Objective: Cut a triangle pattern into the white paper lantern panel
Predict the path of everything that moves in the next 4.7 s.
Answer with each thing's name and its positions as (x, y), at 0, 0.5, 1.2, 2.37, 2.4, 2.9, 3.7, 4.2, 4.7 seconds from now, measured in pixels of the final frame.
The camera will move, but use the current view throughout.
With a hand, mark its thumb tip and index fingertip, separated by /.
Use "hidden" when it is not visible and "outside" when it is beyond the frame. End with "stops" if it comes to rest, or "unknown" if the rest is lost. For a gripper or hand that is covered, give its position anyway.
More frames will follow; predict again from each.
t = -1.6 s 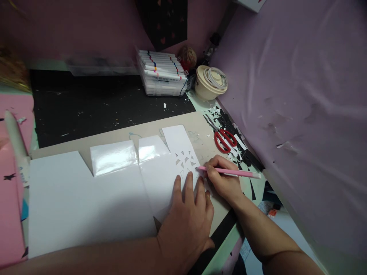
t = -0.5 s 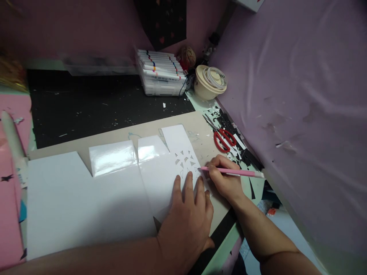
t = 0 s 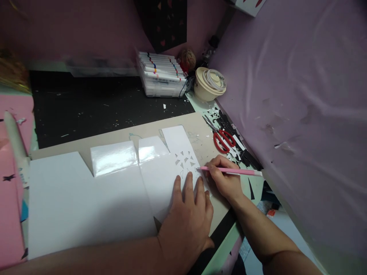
right hand: (209, 166)/(212, 174) (207, 166)/(208, 174) (206, 166)/(207, 174) (207, 167)/(210, 175) (207, 167)/(210, 175) (209, 167)/(214, 175) (206, 172)/(211, 176) stops

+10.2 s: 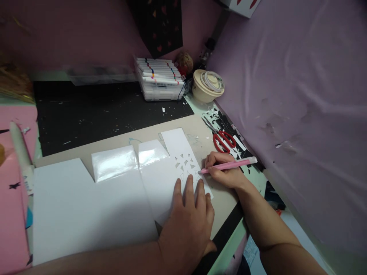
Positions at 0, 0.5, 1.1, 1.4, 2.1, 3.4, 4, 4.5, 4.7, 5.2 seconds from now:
pink craft knife: (228, 166) (228, 166) (228, 167) (227, 167) (216, 173) (240, 163) (239, 157) (236, 169) (221, 169) (225, 165)
left hand: (222, 244)/(210, 196) (221, 246)/(210, 197) (220, 244)/(210, 196) (225, 245)/(210, 196) (221, 244)/(210, 197) outside (215, 225)/(206, 218) (198, 215)/(188, 193) (202, 216)/(187, 186) (208, 234)/(186, 194)
right hand: (207, 169)/(213, 171) (208, 171)/(211, 171) (209, 170)/(207, 169) (209, 167)/(204, 160) (201, 169)/(197, 171) (226, 157)/(217, 149) (224, 154)/(220, 148) (215, 170)/(212, 173) (201, 175)/(199, 168) (204, 174)/(197, 168)

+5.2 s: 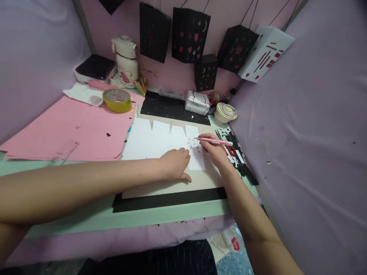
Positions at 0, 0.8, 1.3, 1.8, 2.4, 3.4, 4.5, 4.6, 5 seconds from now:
pink craft knife: (214, 141) (208, 145) stops
left hand: (192, 182)/(188, 160) (188, 191)/(190, 163) (188, 196)/(191, 165) (188, 196)/(192, 166) (189, 195)/(191, 164) stops
right hand: (201, 140)/(199, 139) (196, 146)/(198, 146) stops

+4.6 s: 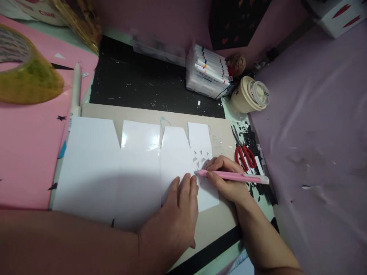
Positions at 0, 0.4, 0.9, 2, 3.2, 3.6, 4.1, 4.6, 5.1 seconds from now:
pink craft knife: (233, 176) (234, 177) (236, 176) (234, 176) (234, 176) (236, 176) (240, 172) (235, 186) (232, 192)
right hand: (207, 172)/(213, 176) (208, 172)/(215, 176) (208, 171)/(216, 176) (208, 172)/(214, 176) (208, 172)/(215, 176) (208, 171)/(216, 176) (217, 164)/(222, 171) (211, 170)/(212, 176) (207, 171)/(210, 180)

